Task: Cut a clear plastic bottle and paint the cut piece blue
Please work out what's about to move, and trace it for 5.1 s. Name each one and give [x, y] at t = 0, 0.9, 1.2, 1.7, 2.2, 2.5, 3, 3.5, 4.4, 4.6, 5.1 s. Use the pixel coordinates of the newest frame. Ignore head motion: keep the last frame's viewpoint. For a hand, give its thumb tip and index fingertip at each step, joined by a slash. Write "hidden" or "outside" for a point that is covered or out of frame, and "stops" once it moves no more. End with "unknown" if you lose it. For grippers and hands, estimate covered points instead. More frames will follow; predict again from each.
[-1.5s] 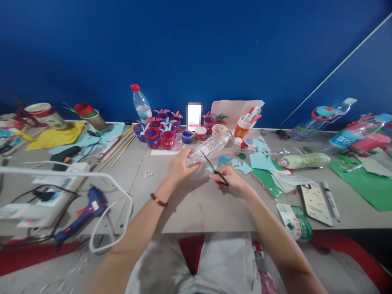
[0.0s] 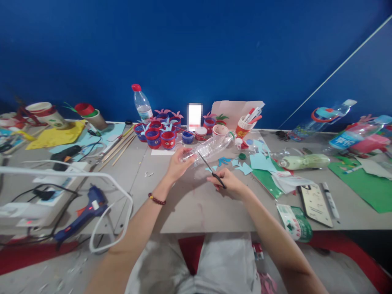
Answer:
left hand: [196, 156]/[192, 152] [198, 158]/[193, 152] [198, 157]/[192, 151] [201, 161]/[194, 152] [201, 161]/[194, 152] [200, 161]/[193, 151] [202, 162]/[195, 153] stops

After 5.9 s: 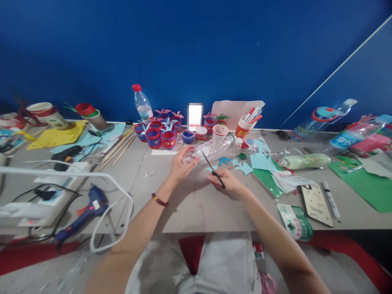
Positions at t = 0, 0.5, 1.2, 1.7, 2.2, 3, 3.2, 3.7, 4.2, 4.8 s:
left hand: [199, 158]/[194, 148] [202, 162]/[196, 152] [202, 162]/[196, 153] [201, 162]/[196, 152] [200, 161]/[195, 151] [203, 164]/[196, 155] stops

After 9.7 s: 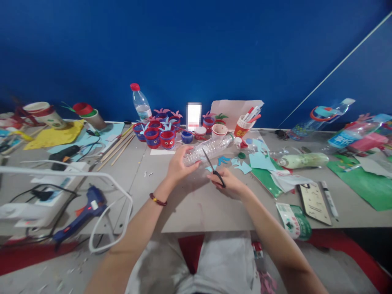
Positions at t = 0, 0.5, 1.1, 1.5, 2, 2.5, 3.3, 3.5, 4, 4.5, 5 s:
left hand: [200, 162]/[193, 149] [201, 163]/[196, 150] [201, 163]/[195, 150] [200, 162]/[195, 149] [201, 164]/[197, 151] [202, 164]/[197, 151] [202, 164]/[195, 150] [203, 165]/[197, 150] [202, 165]/[197, 152] [201, 169]/[202, 151] [201, 170]/[203, 149]

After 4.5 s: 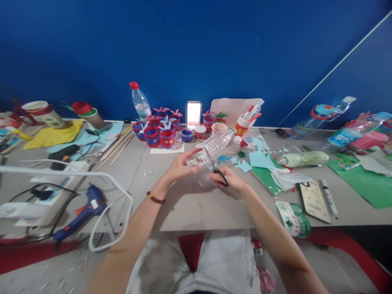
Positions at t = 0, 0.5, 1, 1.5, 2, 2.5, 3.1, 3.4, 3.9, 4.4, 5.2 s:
black-handled scissors: [215, 169] [218, 169] [218, 170] [217, 170] [218, 170] [217, 171] [217, 172] [218, 170] [218, 172] [221, 165] [230, 184]
right hand: [208, 174]/[221, 185] [212, 177]/[227, 185] [212, 178]/[227, 183] [209, 179]/[226, 184] [210, 178]/[227, 184] [209, 180]/[227, 185] [208, 179]/[226, 184] [210, 178]/[228, 184] [208, 179]/[226, 182] [213, 171]/[229, 182] [229, 193]/[244, 197]

